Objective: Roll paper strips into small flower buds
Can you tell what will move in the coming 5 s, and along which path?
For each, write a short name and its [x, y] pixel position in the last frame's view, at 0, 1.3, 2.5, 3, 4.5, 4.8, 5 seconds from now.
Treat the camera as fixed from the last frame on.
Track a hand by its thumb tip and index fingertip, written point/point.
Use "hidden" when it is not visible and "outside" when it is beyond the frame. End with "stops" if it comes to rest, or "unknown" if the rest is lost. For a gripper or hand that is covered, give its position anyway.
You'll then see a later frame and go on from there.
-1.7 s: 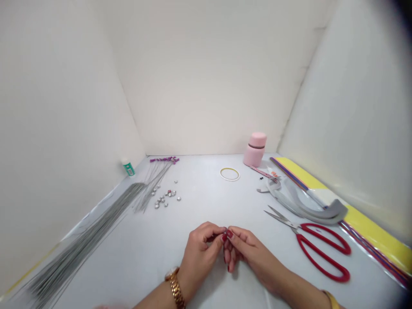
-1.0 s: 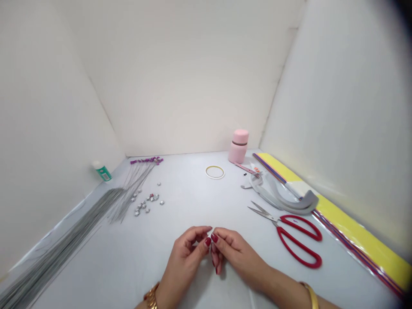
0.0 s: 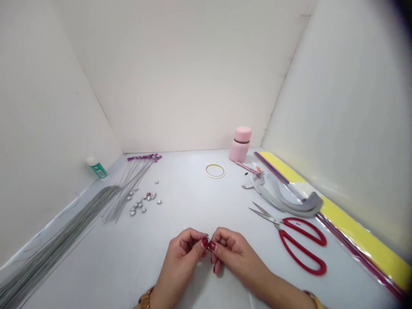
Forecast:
small silver paper bud: [209, 241] [207, 244] [206, 251] [208, 247] [209, 243] stops
left hand: [209, 240]/[209, 244] [206, 243]/[204, 251] [206, 241]/[205, 252] [205, 245]/[208, 251] [204, 249]/[215, 246] [206, 246]/[214, 245] [205, 245]/[211, 242]
right hand: [209, 241]/[213, 251] [206, 244]/[211, 251] [206, 245]/[209, 255] [206, 248]/[210, 255] [213, 239]/[210, 257] stops

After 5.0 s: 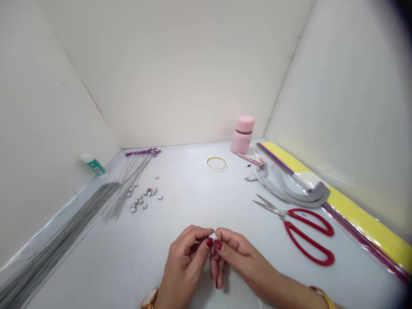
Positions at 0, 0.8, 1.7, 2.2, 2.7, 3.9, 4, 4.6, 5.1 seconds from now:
left hand: [209, 242]/[215, 238] [212, 240]/[214, 249] [209, 242]/[215, 237] [212, 238]/[217, 245] [210, 236]/[215, 248] stops

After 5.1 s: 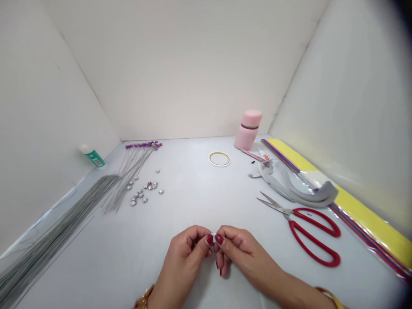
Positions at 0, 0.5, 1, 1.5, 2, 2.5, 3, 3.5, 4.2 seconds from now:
small silver paper bud: [214, 237] [214, 238] [215, 238] [215, 241] [214, 246] [215, 240] [212, 237] stops
left hand: [212, 236]/[214, 247] [214, 237]/[214, 248] [214, 236]/[216, 247] [217, 239]/[218, 251] [217, 245]/[214, 256] [215, 238]/[215, 253] [212, 237]/[211, 251] [218, 241]/[225, 239] [206, 240]/[214, 239]
right hand: [216, 236]/[216, 253] [217, 236]/[217, 256] [217, 235]/[217, 255] [217, 236]/[219, 257] [216, 241]/[221, 262] [217, 234]/[219, 254] [216, 233]/[217, 248] [217, 225]/[219, 245] [214, 239]/[208, 247]

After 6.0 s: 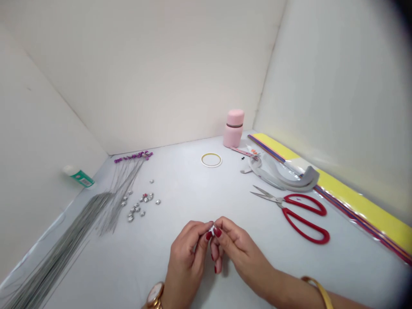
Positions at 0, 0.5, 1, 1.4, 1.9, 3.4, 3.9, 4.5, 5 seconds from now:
left hand: [206, 237]/[216, 229] [203, 238]/[213, 230] [205, 240]/[214, 232] [208, 243]/[213, 239] [206, 238]/[216, 234] [206, 241]/[212, 235] [206, 242]/[212, 238] [205, 243]/[212, 239] [206, 243]/[210, 235]
right hand: [215, 230]/[215, 244] [215, 234]/[212, 240] [216, 235]/[209, 239] [217, 239]/[211, 246] [216, 225]/[215, 243] [214, 235]/[206, 235] [215, 235]/[207, 235] [216, 237]/[207, 238] [217, 236]/[207, 235]

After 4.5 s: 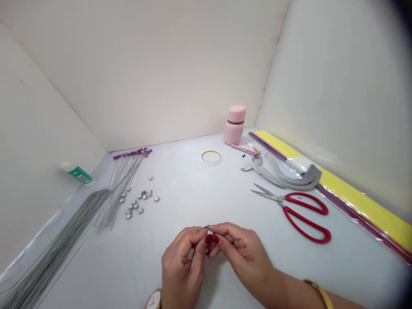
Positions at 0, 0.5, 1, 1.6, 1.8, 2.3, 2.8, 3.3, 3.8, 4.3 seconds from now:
left hand: [204, 241]/[211, 237] [205, 241]/[210, 233] [207, 240]/[210, 239] [205, 235]/[213, 229] [205, 237]/[214, 229] [205, 237]/[213, 228] [205, 240]/[211, 238] [206, 241]/[211, 244] [204, 233]/[211, 227] [204, 240]/[207, 242]
right hand: [215, 236]/[207, 236] [216, 234]/[206, 233] [216, 238]/[206, 239] [213, 231]/[204, 234] [212, 232]/[205, 237] [212, 230]/[204, 231] [216, 237]/[204, 234] [216, 241]/[203, 238] [216, 232]/[205, 226] [215, 238]/[203, 236]

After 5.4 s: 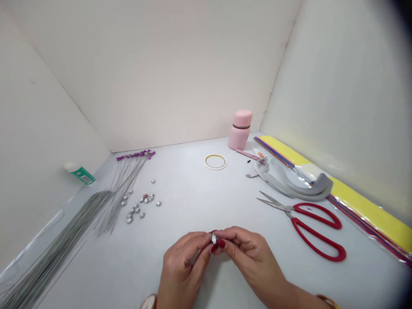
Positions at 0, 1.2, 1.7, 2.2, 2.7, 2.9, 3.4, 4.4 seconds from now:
left hand: [210, 249]/[218, 241] [211, 234]/[211, 241] [209, 248]/[215, 241] [208, 250]/[217, 243] [209, 245]/[214, 244] stops

